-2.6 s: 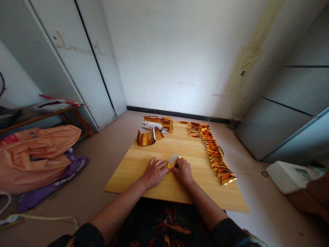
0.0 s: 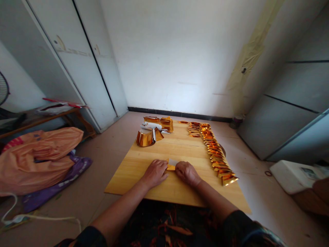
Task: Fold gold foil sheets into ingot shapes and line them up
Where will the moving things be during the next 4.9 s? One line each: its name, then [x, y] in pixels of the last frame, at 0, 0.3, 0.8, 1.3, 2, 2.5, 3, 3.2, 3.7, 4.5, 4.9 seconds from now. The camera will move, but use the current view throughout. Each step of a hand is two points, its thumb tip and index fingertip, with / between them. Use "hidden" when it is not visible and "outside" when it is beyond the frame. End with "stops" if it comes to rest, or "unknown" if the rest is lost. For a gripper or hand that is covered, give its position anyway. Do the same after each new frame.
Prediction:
right hand: [177, 169]/[177, 172] [176, 173]/[176, 171] [178, 170]/[176, 171] [178, 167]/[178, 169] [177, 166]/[178, 167] [181, 166]/[177, 165] [181, 166]/[178, 164] [176, 166]/[177, 165] [178, 164]/[177, 164] [176, 177]/[171, 175] [172, 179]/[170, 173]

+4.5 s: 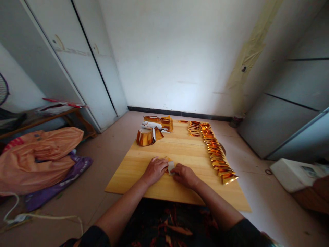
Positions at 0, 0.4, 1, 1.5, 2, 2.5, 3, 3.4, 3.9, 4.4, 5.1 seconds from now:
left hand: [165, 168]/[169, 167] [163, 167]/[166, 169] [161, 171]/[165, 171] [161, 171]/[165, 172] [162, 171]/[165, 172] [162, 171]/[165, 173] [162, 171]/[165, 173] [166, 172]/[169, 172] [164, 168]/[170, 165] [165, 169]/[168, 168] [163, 169]/[168, 164]
right hand: [176, 176]/[170, 174] [172, 178]/[170, 173] [167, 172]/[167, 174] [168, 170]/[167, 172] [167, 169]/[168, 170] [166, 169]/[168, 168] [172, 168]/[170, 168] [176, 168]/[172, 170] [172, 171]/[173, 172] stops

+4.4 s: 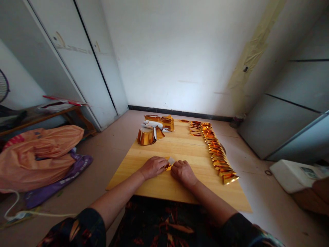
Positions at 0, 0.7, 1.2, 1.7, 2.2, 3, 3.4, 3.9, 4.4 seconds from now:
left hand: [166, 168]/[169, 167] [164, 168]/[169, 163] [167, 164]/[167, 164] [167, 163]/[167, 165] [165, 158]/[170, 155] [165, 157]/[168, 158] stops
right hand: [172, 170]/[174, 172] [172, 169]/[171, 167] [174, 164]/[174, 164] [174, 163]/[174, 165] [177, 160]/[176, 160] [177, 158]/[178, 159] [177, 159]/[177, 161] [171, 159]/[175, 158] [168, 160]/[175, 156]

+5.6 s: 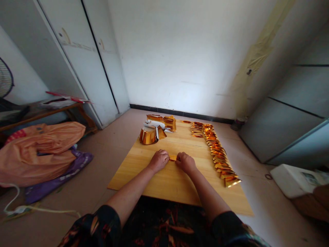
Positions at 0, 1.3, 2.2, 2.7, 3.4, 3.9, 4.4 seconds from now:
gold foil sheet with white back: [173, 158] [172, 156] [179, 151] [188, 135] [184, 123] stops
left hand: [169, 157]/[169, 161] [169, 158]/[168, 146] [173, 152]/[173, 148] [170, 150]/[173, 147] [169, 152]/[173, 153] stops
right hand: [178, 160]/[178, 160] [177, 157]/[178, 160] [184, 151]/[184, 154] [194, 135]/[193, 138] [189, 124]/[189, 126] stops

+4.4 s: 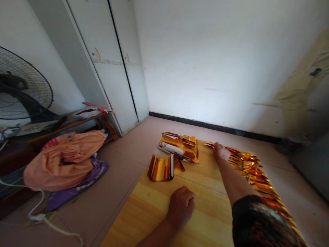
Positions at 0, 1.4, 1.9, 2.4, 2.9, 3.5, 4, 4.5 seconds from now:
gold foil sheet with white back: [160, 168] [162, 165] [173, 181] [199, 197] [201, 234] [199, 232] [199, 232] [201, 226]
left hand: [189, 200]/[194, 202] [170, 175]/[170, 179] [171, 183]/[169, 178] [192, 213]/[189, 204] [192, 221]/[191, 200] [196, 224]/[197, 200] outside/[203, 244] [199, 244]/[202, 243]
right hand: [216, 146]/[216, 147] [207, 217]/[203, 219] [207, 216]/[204, 221] [214, 208]/[214, 200] [211, 216]/[205, 202] [207, 220]/[203, 209] [208, 220]/[204, 211] outside/[209, 229]

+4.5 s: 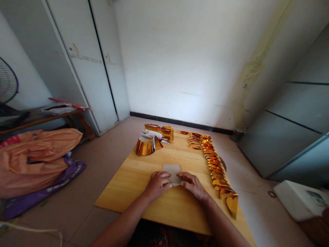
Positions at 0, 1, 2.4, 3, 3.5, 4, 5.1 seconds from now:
left hand: [171, 185]/[173, 185] [165, 171]/[168, 169] [167, 175]/[168, 171] [165, 176]/[168, 171] [161, 176]/[168, 171] [165, 177]/[168, 170] [167, 176]/[169, 172]
right hand: [181, 183]/[177, 175] [175, 166]/[177, 169] [173, 173]/[175, 171] [178, 177]/[175, 172] [180, 173]/[176, 174] [179, 179]/[177, 178] [176, 174]/[174, 173]

